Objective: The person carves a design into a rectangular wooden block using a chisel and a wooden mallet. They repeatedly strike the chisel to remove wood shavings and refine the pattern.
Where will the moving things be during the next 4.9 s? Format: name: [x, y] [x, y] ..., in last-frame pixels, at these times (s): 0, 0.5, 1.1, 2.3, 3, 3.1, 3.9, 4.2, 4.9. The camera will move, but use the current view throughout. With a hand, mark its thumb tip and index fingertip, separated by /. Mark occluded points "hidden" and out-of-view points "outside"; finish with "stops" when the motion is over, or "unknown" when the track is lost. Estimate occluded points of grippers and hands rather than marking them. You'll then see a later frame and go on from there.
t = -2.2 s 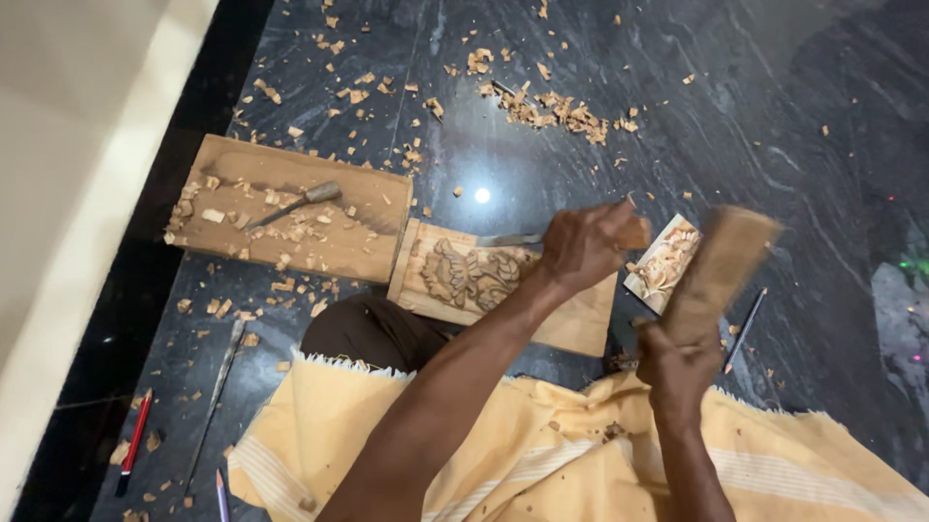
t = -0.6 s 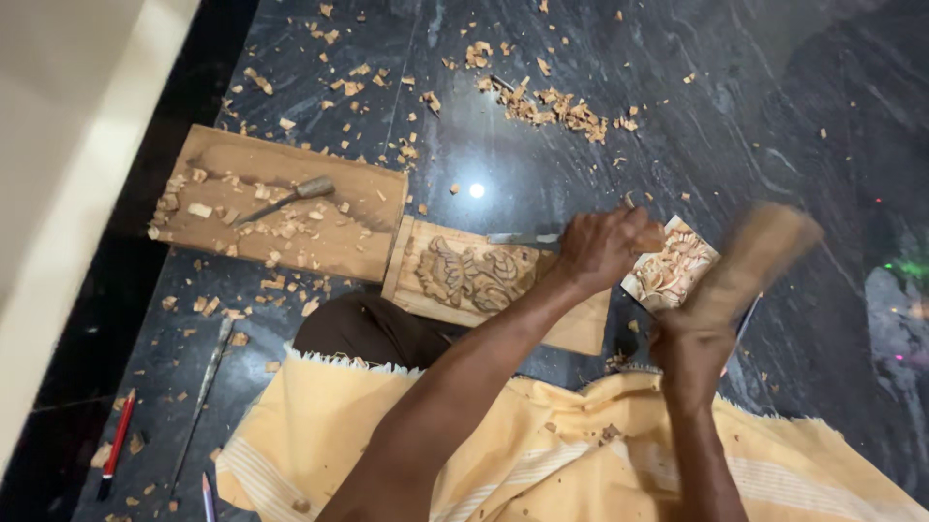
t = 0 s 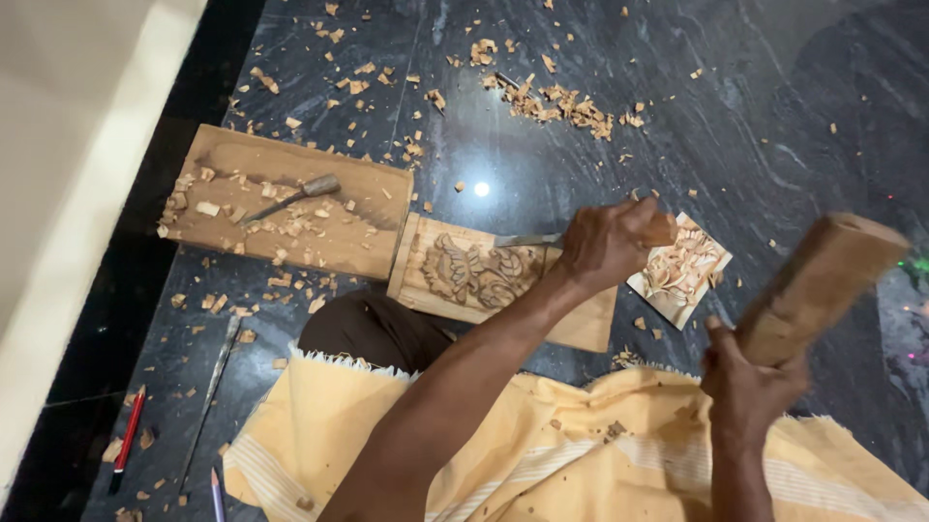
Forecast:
chisel with orange wooden handle: [585, 236] [581, 236] [555, 231] [571, 232] [548, 222] [559, 216] [573, 231] stops
wooden block mallet: [813, 296] [783, 282] [679, 269] [691, 260] [677, 272] [737, 272] [780, 267] [740, 271] [863, 352]
left hand: [648, 232]/[654, 214] [642, 237]/[642, 225] [612, 226]/[630, 205] [629, 226]/[636, 213] [616, 215]/[620, 205] [626, 212]/[633, 203] [624, 234]/[631, 214] [618, 241]/[631, 215] [628, 231]/[635, 214]
right hand: [716, 318]/[755, 316] [677, 302]/[677, 317] [642, 308]/[658, 302] [659, 299]/[677, 296] [641, 314]/[662, 300] [664, 317]/[685, 306] [660, 304]/[682, 295] [652, 310]/[670, 307] [800, 317]/[814, 329]

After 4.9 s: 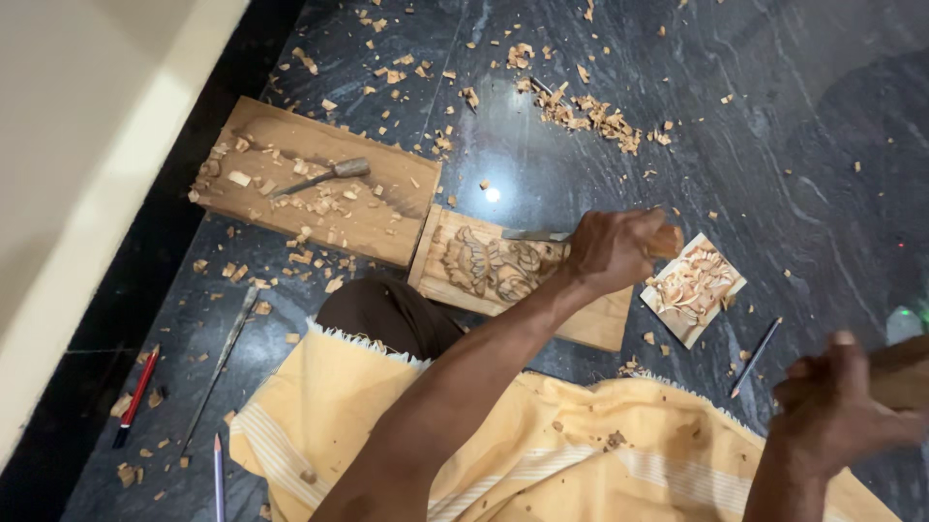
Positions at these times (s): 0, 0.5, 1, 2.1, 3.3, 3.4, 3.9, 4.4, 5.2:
chisel with orange wooden handle: [592, 239] [604, 242] [593, 235] [566, 237] [584, 231] [584, 228] [578, 235] [571, 232] [579, 235]
wooden block mallet: [880, 380] [833, 302] [793, 275] [674, 277] [892, 381] [885, 389] [702, 271] [696, 269] [850, 331]
left hand: [653, 245]/[661, 229] [664, 247]/[673, 225] [643, 237]/[654, 223] [621, 238]/[640, 228] [643, 234]/[654, 216] [641, 229]/[648, 215] [633, 235]/[652, 210] [617, 235]/[626, 222] [642, 240]/[651, 223]
right hand: [820, 341]/[832, 354] [726, 313]/[753, 322] [722, 317]/[753, 313] [650, 320]/[666, 317] [840, 344]/[856, 362] [893, 338]/[886, 354] [669, 311]/[696, 304] [663, 311]/[674, 306] [754, 347]/[786, 349]

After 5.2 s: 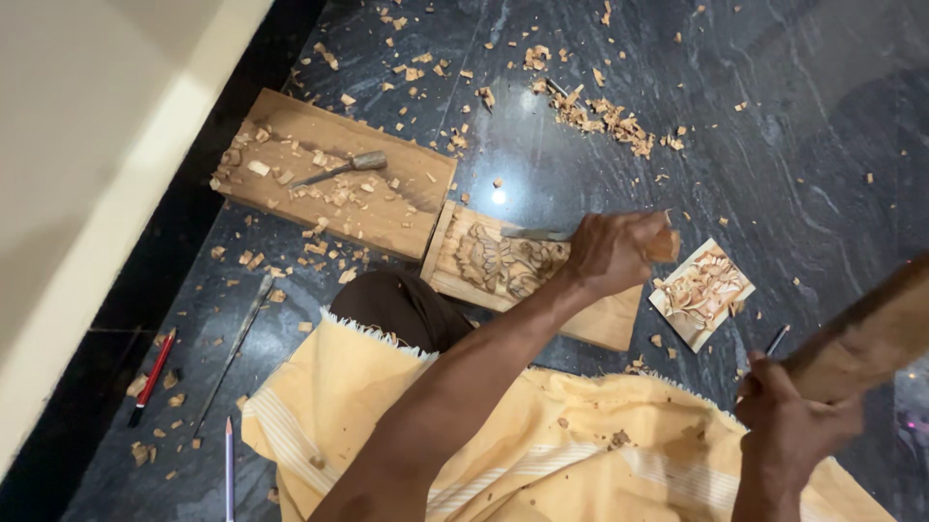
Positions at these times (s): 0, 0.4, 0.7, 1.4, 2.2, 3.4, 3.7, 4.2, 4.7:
chisel with orange wooden handle: [589, 239] [589, 242] [582, 247] [585, 240] [579, 237] [583, 215] [577, 214] [569, 200] [578, 197]
wooden block mallet: [856, 342] [744, 296] [734, 313] [740, 319] [710, 281] [699, 205] [707, 194] [710, 154] [813, 200]
left hand: [652, 246]/[662, 230] [643, 250]/[650, 240] [631, 259]/[644, 248] [636, 251]/[651, 229] [631, 242]/[645, 224] [631, 199]/[640, 180] [624, 193]/[631, 174] [614, 167]/[615, 158] [650, 171]/[637, 153]
right hand: [761, 355]/[792, 358] [662, 333]/[685, 326] [647, 339]/[666, 335] [652, 345]/[679, 343] [647, 331]/[677, 317] [684, 256]/[695, 247] [677, 246]/[689, 234] [663, 219]/[676, 218] [736, 245]/[777, 242]

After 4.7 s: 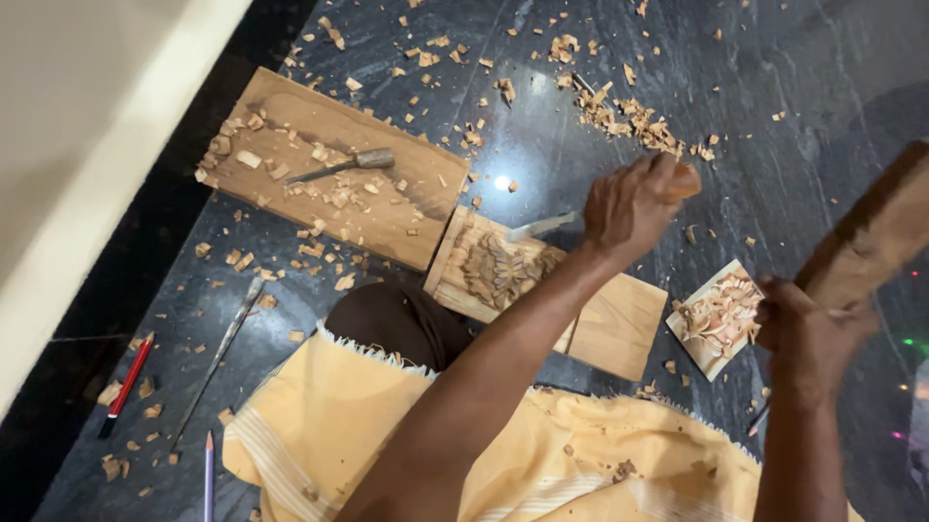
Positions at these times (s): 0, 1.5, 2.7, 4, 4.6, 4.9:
chisel with orange wooden handle: [602, 207] [594, 173] [569, 151] [537, 150] [545, 157] [549, 162]
wooden block mallet: [867, 236] [863, 168] [763, 28] [782, 277] [820, 179] [680, 83]
left hand: [686, 186]/[673, 166] [672, 143]/[649, 102] [604, 97]/[590, 81] [595, 72]/[582, 76] [603, 105]/[588, 88] [599, 117]/[589, 98]
right hand: [772, 276]/[817, 277] [790, 190]/[823, 192] [701, 124]/[723, 95] [720, 336]/[758, 327] [739, 251]/[789, 234] [678, 132]/[720, 99]

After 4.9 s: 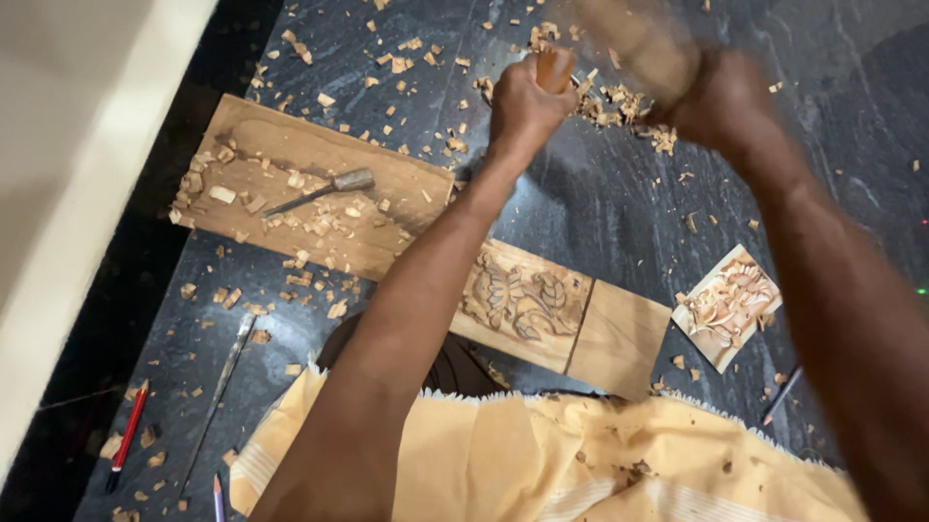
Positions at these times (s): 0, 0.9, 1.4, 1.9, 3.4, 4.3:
chisel with orange wooden handle: [523, 142] [522, 145] [517, 152] [526, 150] [558, 133] [573, 195]
wooden block mallet: [646, 46] [674, 25] [611, 52] [803, 97] [811, 150] [862, 158]
left hand: [568, 90]/[556, 72] [567, 106]/[554, 87] [559, 102]/[549, 87] [580, 84]/[563, 73] [623, 94]/[604, 93] [639, 188]/[643, 149]
right hand: [648, 97]/[689, 58] [628, 99]/[654, 44] [628, 111]/[650, 60] [729, 168]/[804, 115] [738, 205]/[795, 184] [746, 199]/[781, 181]

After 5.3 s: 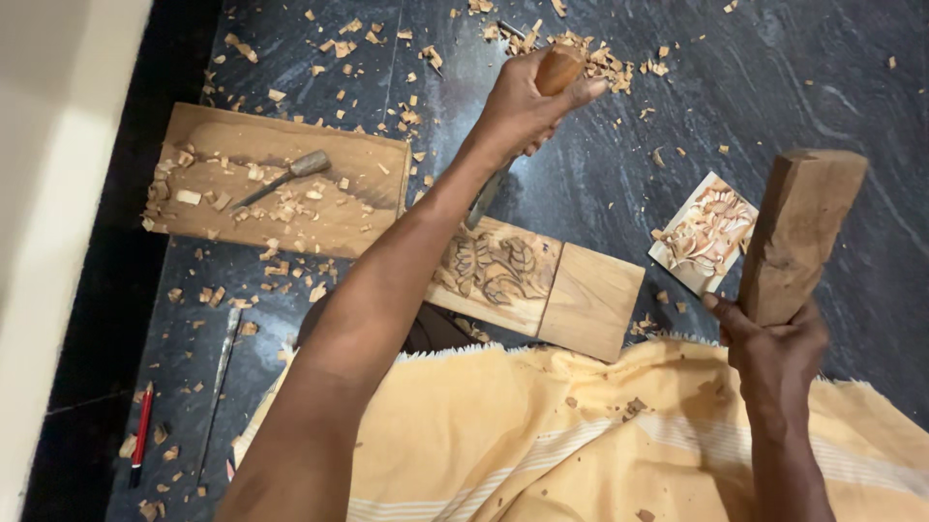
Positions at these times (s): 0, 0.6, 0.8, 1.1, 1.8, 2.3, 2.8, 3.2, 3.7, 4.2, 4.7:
chisel with orange wooden handle: [518, 138] [536, 136] [528, 143] [520, 130] [502, 134] [516, 137] [518, 138] [496, 117] [487, 135] [531, 155] [491, 111]
wooden block mallet: [795, 242] [738, 43] [645, 70] [672, 62] [820, 111] [791, 74] [699, 36] [769, 70] [795, 84] [682, 78] [767, 154]
left hand: [601, 89]/[581, 78] [592, 109]/[588, 79] [585, 114]/[581, 80] [578, 100]/[569, 72] [565, 43]/[558, 58] [575, 82]/[564, 62] [572, 96]/[564, 67] [547, 60]/[538, 55] [532, 61]/[522, 60] [600, 124]/[593, 93] [555, 44]/[540, 55]
right hand: [713, 297]/[755, 291] [716, 83]/[738, 64] [667, 125]/[699, 76] [658, 144]/[701, 92] [721, 194]/[792, 154] [702, 132]/[755, 82] [677, 80]/[699, 46] [698, 146]/[768, 78] [708, 148]/[787, 84] [679, 156]/[724, 92] [690, 230]/[746, 201]

